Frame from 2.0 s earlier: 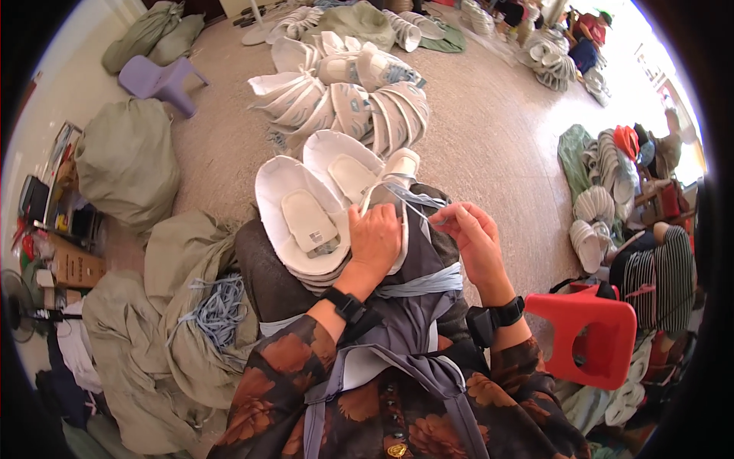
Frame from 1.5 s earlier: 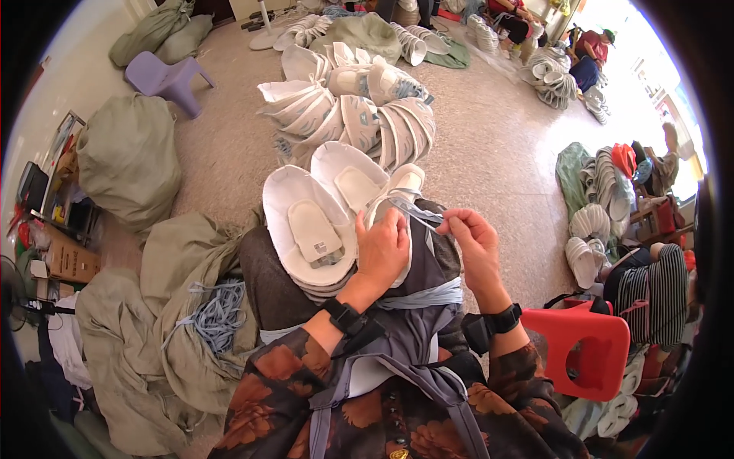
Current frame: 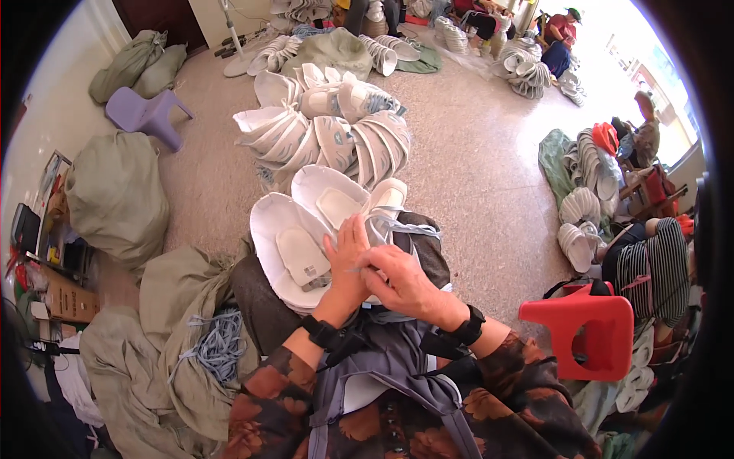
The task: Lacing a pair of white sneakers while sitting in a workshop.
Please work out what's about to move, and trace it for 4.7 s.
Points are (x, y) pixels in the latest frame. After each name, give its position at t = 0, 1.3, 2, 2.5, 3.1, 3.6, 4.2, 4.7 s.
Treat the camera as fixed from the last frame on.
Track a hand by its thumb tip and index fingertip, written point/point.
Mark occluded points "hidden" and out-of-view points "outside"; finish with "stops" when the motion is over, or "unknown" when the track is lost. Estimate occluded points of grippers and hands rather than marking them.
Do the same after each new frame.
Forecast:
white sneaker: (382, 225) (366, 242) (371, 239) (371, 239) (365, 241) (363, 239) (365, 240) (374, 238)
light blue shoelace: (401, 227) (374, 236) (364, 244) (373, 247) (376, 247) (371, 244) (374, 246) (366, 280)
left hand: (384, 254)/(359, 216) (395, 301)/(398, 293) (372, 354)/(369, 355) (408, 312)/(396, 311) (401, 316)/(387, 315) (397, 314)/(385, 314) (396, 315)/(383, 316) (367, 402)/(365, 416)
right hand: (370, 272)/(364, 264) (382, 211)/(376, 204) (399, 204)/(400, 184) (442, 299)/(439, 312) (388, 214)/(384, 207) (376, 206)/(378, 201) (350, 189)/(356, 182) (378, 187)/(389, 181)

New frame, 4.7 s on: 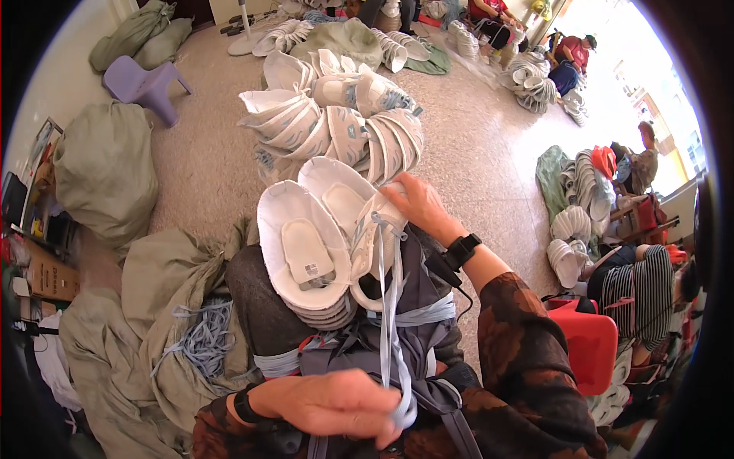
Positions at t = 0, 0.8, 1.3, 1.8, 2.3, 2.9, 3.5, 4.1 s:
light blue shoelace: (390, 293) (399, 283) (386, 260) (387, 256) (385, 255) (372, 281) (387, 282) (384, 265)
left hand: (392, 419)/(384, 431) (413, 320)/(401, 319) (412, 323)/(396, 324) (416, 319)/(398, 320) (412, 318)/(392, 320) (362, 357)/(357, 378) (406, 364)/(397, 375) (385, 320)/(384, 305)
right hand: (387, 188)/(397, 182) (482, 292)/(467, 307) (409, 246)/(407, 236) (408, 226)/(408, 223) (416, 225)/(419, 213) (376, 187)/(387, 182) (408, 265)/(408, 259) (377, 262)/(364, 259)

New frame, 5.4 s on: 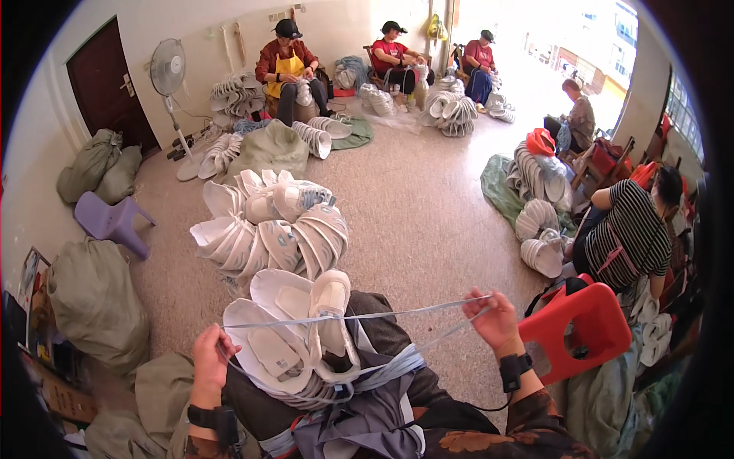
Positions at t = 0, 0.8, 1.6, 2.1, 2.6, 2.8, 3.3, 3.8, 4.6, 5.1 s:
light blue shoelace: (338, 318) (352, 305) (332, 315) stops
left hand: (217, 325)/(223, 334) (362, 338)/(347, 322) (348, 338)/(342, 322) (350, 338)/(345, 325) (349, 337)/(344, 324) (348, 338)/(343, 324) (347, 339)/(344, 324) (348, 337)/(343, 323) (341, 332)/(343, 319) (338, 323)/(344, 321)
right hand: (494, 290)/(493, 305) (575, 275)/(576, 278) (374, 331)/(373, 329) (367, 330)/(368, 330) (367, 331)/(360, 329) (368, 331)/(359, 328) (361, 329)/(357, 330) (356, 322)/(355, 323) (353, 320)/(351, 317) (350, 337)/(356, 325)

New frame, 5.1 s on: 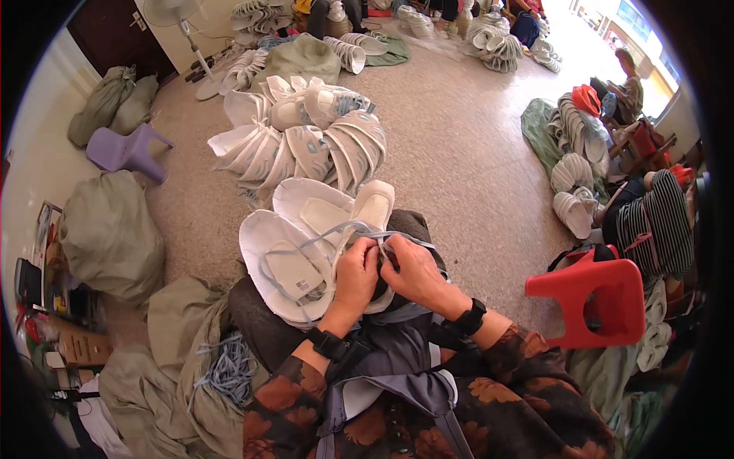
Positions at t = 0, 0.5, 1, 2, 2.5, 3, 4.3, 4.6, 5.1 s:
light blue shoelace: (361, 231) (352, 239) (366, 235) (373, 240) (369, 239) (349, 245) (350, 243) (343, 253) (383, 230)
left hand: (370, 245)/(376, 242) (261, 302)/(265, 303) (357, 255)/(360, 238) (365, 258)/(367, 247) (362, 259)/(362, 251) (234, 265)/(234, 268) (328, 256)/(335, 243) (324, 265)/(335, 247) (337, 252)/(342, 244)
right hand: (382, 262)/(390, 248) (383, 251)/(386, 233) (382, 263)/(384, 259) (388, 268)/(388, 260) (381, 259)/(386, 256) (391, 260)/(396, 252) (379, 267)/(376, 237) (361, 250)/(354, 227) (493, 187)/(484, 186)

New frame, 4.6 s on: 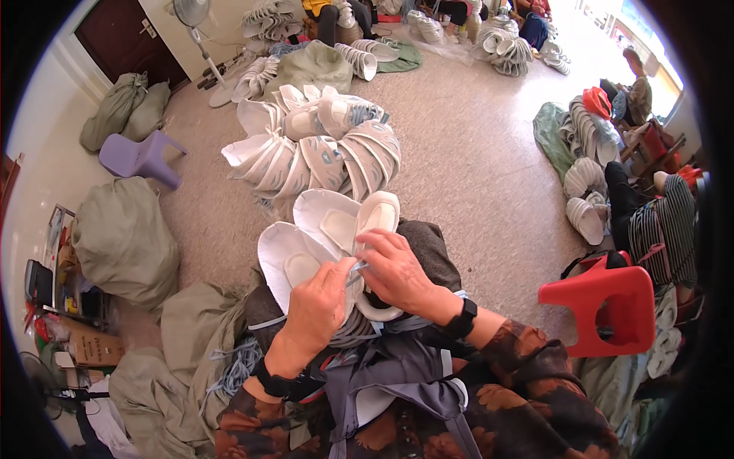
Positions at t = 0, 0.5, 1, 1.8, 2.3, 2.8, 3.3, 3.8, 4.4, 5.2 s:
light blue shoelace: (358, 266) (397, 242) (397, 246) (394, 242) (397, 242) (392, 236) (402, 241) (399, 239) (393, 239) (399, 253)
left hand: (339, 278)/(350, 261) (352, 264)/(357, 257) (343, 265)/(345, 260) (362, 246)/(365, 243) (364, 238)/(366, 235) (365, 238)/(366, 235) (364, 253)/(363, 247) (361, 248)/(360, 242) (366, 247)/(360, 246) (371, 255)/(372, 246)
right hand: (375, 262)/(368, 240) (506, 197)/(497, 197) (514, 214)/(507, 211) (452, 229)/(447, 240) (457, 242)/(454, 234) (404, 257)/(396, 248) (378, 260)/(382, 257) (369, 255)/(374, 255) (456, 290)/(450, 306) (461, 258)/(462, 252)

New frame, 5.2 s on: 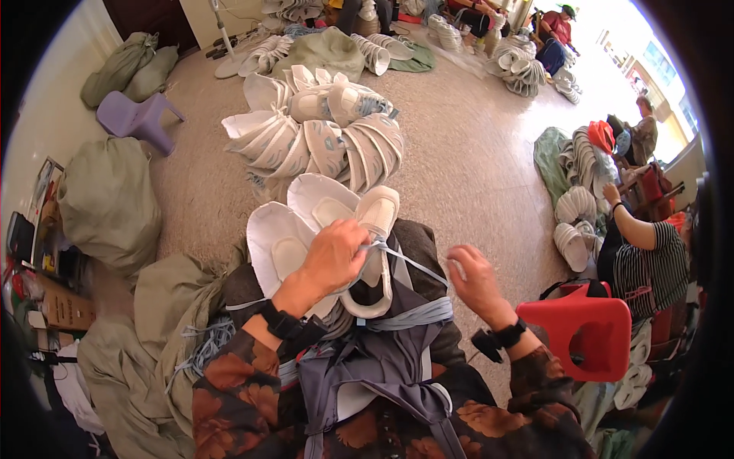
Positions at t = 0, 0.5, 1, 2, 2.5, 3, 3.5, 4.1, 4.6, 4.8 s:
light blue shoelace: (390, 250) (371, 245) (374, 248) (373, 246) (374, 245) (369, 251) (370, 250) (373, 252) (372, 251) (366, 251)
left hand: (362, 249)/(364, 240) (350, 238)/(353, 227) (356, 247)/(363, 236) (355, 248)/(359, 231) (366, 267)/(363, 262) (346, 236)/(345, 249) (215, 259)/(217, 264) (110, 280)/(111, 283) (310, 289)/(319, 291) (336, 261)/(342, 264)
right hand: (451, 265)/(452, 259) (397, 271)/(403, 269) (399, 276)/(403, 273) (400, 308)/(407, 306) (381, 311)/(388, 307) (401, 299)/(407, 301) (534, 258)/(528, 273) (581, 296)/(576, 298) (452, 283)/(447, 284) (386, 286)/(383, 287)

